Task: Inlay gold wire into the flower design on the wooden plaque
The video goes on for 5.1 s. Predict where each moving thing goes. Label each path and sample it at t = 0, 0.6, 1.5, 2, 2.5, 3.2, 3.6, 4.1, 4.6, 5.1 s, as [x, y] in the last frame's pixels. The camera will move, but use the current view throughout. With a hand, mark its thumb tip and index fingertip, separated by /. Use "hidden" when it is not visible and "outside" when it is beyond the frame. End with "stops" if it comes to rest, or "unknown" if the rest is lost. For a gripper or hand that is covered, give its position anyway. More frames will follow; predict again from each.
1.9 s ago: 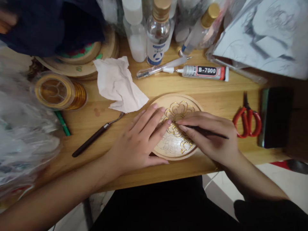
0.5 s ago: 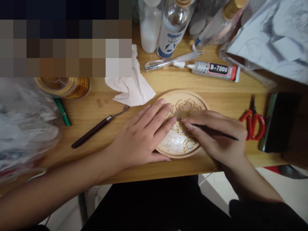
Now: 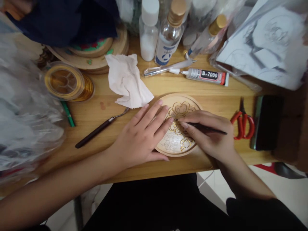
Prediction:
black tweezers: [203, 127] [203, 126] [204, 126] [206, 125] [213, 120] [213, 123] [210, 126] [204, 128] [203, 128] [202, 128]
left hand: [168, 159]/[171, 119] [171, 159]/[172, 119] [169, 151]/[169, 121] [170, 151]/[168, 122] [170, 148]/[172, 120] [171, 147]/[171, 113] [170, 148]/[174, 120] [169, 147]/[172, 122] stops
right hand: [184, 125]/[180, 125] [184, 125]/[180, 123] [184, 125]/[180, 122] [184, 125]/[182, 121] [189, 119]/[189, 115] [188, 123]/[188, 117] [188, 124]/[186, 121] [185, 127]/[181, 124] stops

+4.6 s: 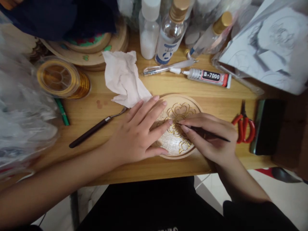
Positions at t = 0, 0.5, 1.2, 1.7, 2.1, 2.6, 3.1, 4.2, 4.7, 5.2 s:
black tweezers: [203, 132] [201, 131] [201, 131] [203, 129] [204, 130] [203, 129] [203, 130] [206, 130] [214, 130] [200, 140]
left hand: [167, 150]/[170, 123] [166, 149]/[169, 122] [168, 148]/[170, 122] [166, 148]/[170, 122] [167, 148]/[170, 123] [167, 148]/[170, 123] [165, 146]/[170, 123] [167, 153]/[177, 132] [166, 145]/[171, 126] [166, 146]/[170, 126]
right hand: [184, 130]/[180, 126] [183, 129]/[178, 126] [183, 130]/[178, 126] [182, 128]/[179, 127] [182, 128]/[180, 127] [183, 128]/[179, 126] [183, 128]/[179, 127] [186, 130]/[183, 128] [194, 126]/[188, 122] [197, 135]/[179, 126]

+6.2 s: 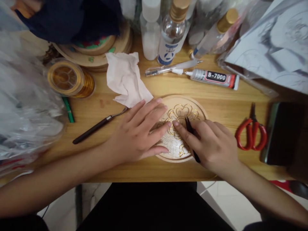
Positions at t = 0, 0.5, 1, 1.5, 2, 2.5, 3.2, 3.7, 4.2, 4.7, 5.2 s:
black tweezers: [192, 139] [192, 138] [192, 138] [224, 136] [234, 129] [235, 128] [233, 129] stops
left hand: [167, 149]/[168, 125] [166, 148]/[169, 125] [165, 146]/[170, 126] [156, 127]/[156, 121] [175, 152]/[176, 125] [173, 149]/[172, 125] [173, 149]/[173, 122] [173, 149]/[171, 123] [175, 150]/[173, 123] [175, 151]/[174, 125] [176, 151]/[172, 126]
right hand: [185, 131]/[177, 124] [182, 132]/[174, 123] [185, 133]/[175, 123] [213, 130]/[200, 118] [226, 123]/[212, 115] [228, 124]/[214, 115] [225, 124]/[212, 118] [219, 123]/[208, 119] [220, 124]/[207, 119] [222, 124]/[208, 121] [219, 124]/[206, 119]

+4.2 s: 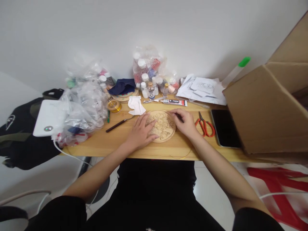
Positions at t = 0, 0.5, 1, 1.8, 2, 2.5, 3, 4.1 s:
round wooden plaque with flower design: [161, 126] [161, 126] [161, 126] [161, 126] [161, 126] [161, 126] [161, 126] [154, 129]
left hand: [158, 136]/[156, 121] [157, 135]/[156, 122] [158, 136]/[156, 123] [154, 128]/[151, 117] [142, 119]/[142, 121] [149, 129]/[148, 129] [137, 119]/[143, 127] [152, 146]/[149, 135]

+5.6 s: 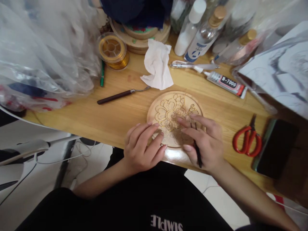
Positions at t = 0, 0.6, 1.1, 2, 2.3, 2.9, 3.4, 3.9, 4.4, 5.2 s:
round wooden plaque with flower design: [175, 119] [174, 120] [174, 120] [174, 120] [174, 120] [174, 120] [175, 122] [178, 123] [182, 124] [187, 129]
black tweezers: [196, 145] [183, 149] [180, 149] [183, 147] [200, 140] [199, 113] [198, 115] [207, 122] [207, 119] hidden
left hand: [163, 143]/[163, 135] [161, 142]/[164, 135] [160, 142]/[163, 135] [159, 143]/[162, 138] [158, 143]/[162, 140] [157, 140]/[162, 133] [158, 140]/[162, 129] [165, 144]/[165, 129] [164, 155]/[168, 145] [175, 153]/[175, 150]
right hand: [182, 145]/[178, 130] [170, 151]/[167, 136] [164, 151]/[169, 139] [167, 144]/[169, 134] [184, 130]/[180, 125] [189, 112]/[187, 107] [200, 115]/[196, 111] [212, 122]/[208, 118] [209, 121]/[207, 117] unknown

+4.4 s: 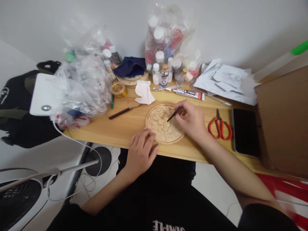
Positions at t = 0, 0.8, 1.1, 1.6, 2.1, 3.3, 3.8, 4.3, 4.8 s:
round wooden plaque with flower design: [165, 123] [167, 123] [163, 124] [163, 132] [163, 129] [165, 130] [168, 128] stops
black tweezers: [175, 113] [298, 124] [286, 162] [204, 138] [191, 133] [193, 137] [194, 127] [191, 121] [190, 121]
strand of gold wire: hidden [262, 147] [246, 197] [196, 167] [193, 154] [195, 159] [199, 146] [199, 137] [199, 134]
left hand: [155, 145]/[156, 136] [160, 138]/[160, 136] [172, 143]/[166, 143] [160, 149]/[158, 132] [166, 134]/[163, 137] [165, 149]/[166, 118] [165, 138]/[167, 123] [166, 133]/[171, 123] [164, 136]/[170, 126]
right hand: [178, 114]/[174, 111] [266, 111]/[288, 110] [258, 153]/[274, 145] [194, 139]/[204, 133] [182, 134]/[190, 127] [190, 133]/[197, 133] [190, 124]/[195, 122] [187, 118]/[191, 117] [187, 118]/[189, 117]

